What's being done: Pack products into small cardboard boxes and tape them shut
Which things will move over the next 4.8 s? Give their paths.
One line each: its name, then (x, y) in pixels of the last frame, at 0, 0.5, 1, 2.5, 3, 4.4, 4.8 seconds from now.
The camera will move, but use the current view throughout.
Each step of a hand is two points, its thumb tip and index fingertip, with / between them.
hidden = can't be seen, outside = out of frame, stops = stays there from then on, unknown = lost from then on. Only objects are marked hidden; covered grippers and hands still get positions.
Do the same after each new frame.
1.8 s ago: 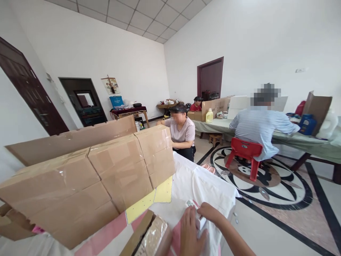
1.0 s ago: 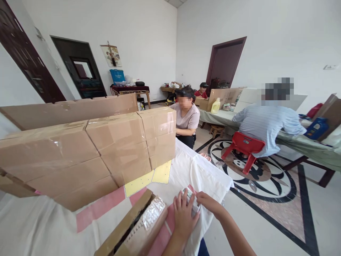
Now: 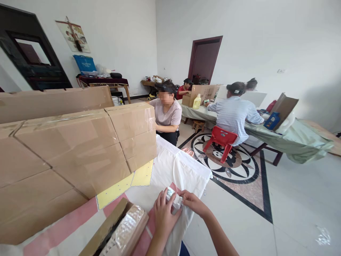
small taped cardboard box: (118, 232) (118, 232) (118, 232) (118, 232) (118, 232) (99, 250) (101, 246)
left hand: (177, 207)/(176, 193) (180, 207)/(176, 194) (179, 208)/(175, 194) (176, 209)/(180, 201) (172, 249)/(164, 222) outside outside
right hand: (181, 201)/(187, 205) (181, 201)/(188, 205) (181, 200)/(186, 205) (178, 205)/(179, 207) (176, 220)/(173, 229) outside/(90, 251) outside/(90, 250)

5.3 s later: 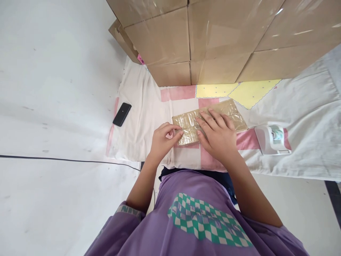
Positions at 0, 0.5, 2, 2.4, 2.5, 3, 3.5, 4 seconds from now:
small taped cardboard box: (207, 122) (208, 123) hidden outside stops
small brown cardboard box: (124, 40) (124, 40) (124, 40) (124, 40) (124, 40) (124, 40) (124, 40) (129, 31)
pink tissue pack with small white item: (141, 60) (141, 60) (141, 60) (141, 60) (141, 60) (141, 60) (140, 53) (141, 51)
left hand: (182, 132)/(182, 130) (180, 127)/(181, 117) (164, 135)/(168, 133) (145, 124)/(148, 119) (141, 114)/(144, 109) (139, 98)/(142, 97) (115, 82)/(118, 83) (139, 51)/(119, 49)

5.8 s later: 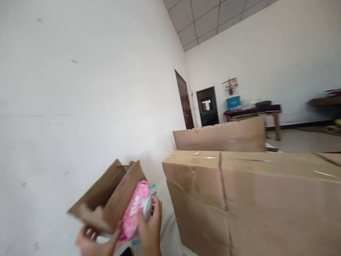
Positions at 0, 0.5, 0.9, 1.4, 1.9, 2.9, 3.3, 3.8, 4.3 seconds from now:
small brown cardboard box: (107, 198) outside hidden hidden hidden hidden hidden hidden hidden
pink tissue pack with small white item: (137, 209) outside hidden hidden hidden hidden hidden hidden hidden
left hand: (123, 222)/(98, 221) outside unknown

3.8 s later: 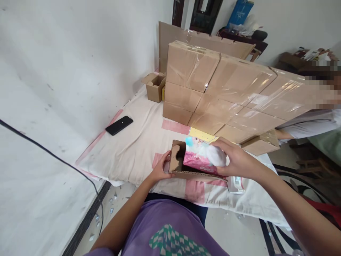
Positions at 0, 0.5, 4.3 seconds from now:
small brown cardboard box: (192, 164) (194, 165) (214, 177)
pink tissue pack with small white item: (204, 156) (188, 163) (194, 162)
left hand: (174, 177)/(170, 151) (174, 177)/(171, 152) (176, 157)/(174, 141)
right hand: (218, 166)/(209, 150) (197, 171)/(194, 160) (219, 180)/(226, 169)

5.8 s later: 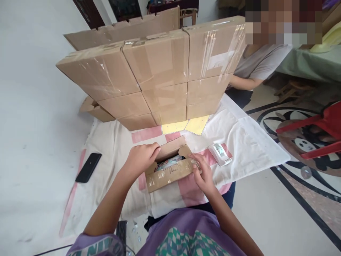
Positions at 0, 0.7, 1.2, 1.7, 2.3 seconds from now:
small brown cardboard box: (169, 165) (194, 162) (222, 169) stops
left hand: (160, 149)/(158, 153) (174, 180)/(182, 163) (207, 195)/(217, 188) (221, 163)/(222, 147) (227, 165)/(224, 148)
right hand: (194, 166)/(192, 154) (229, 157)/(226, 154) (228, 151)/(224, 153) (228, 151)/(223, 152) (225, 160)/(225, 151)

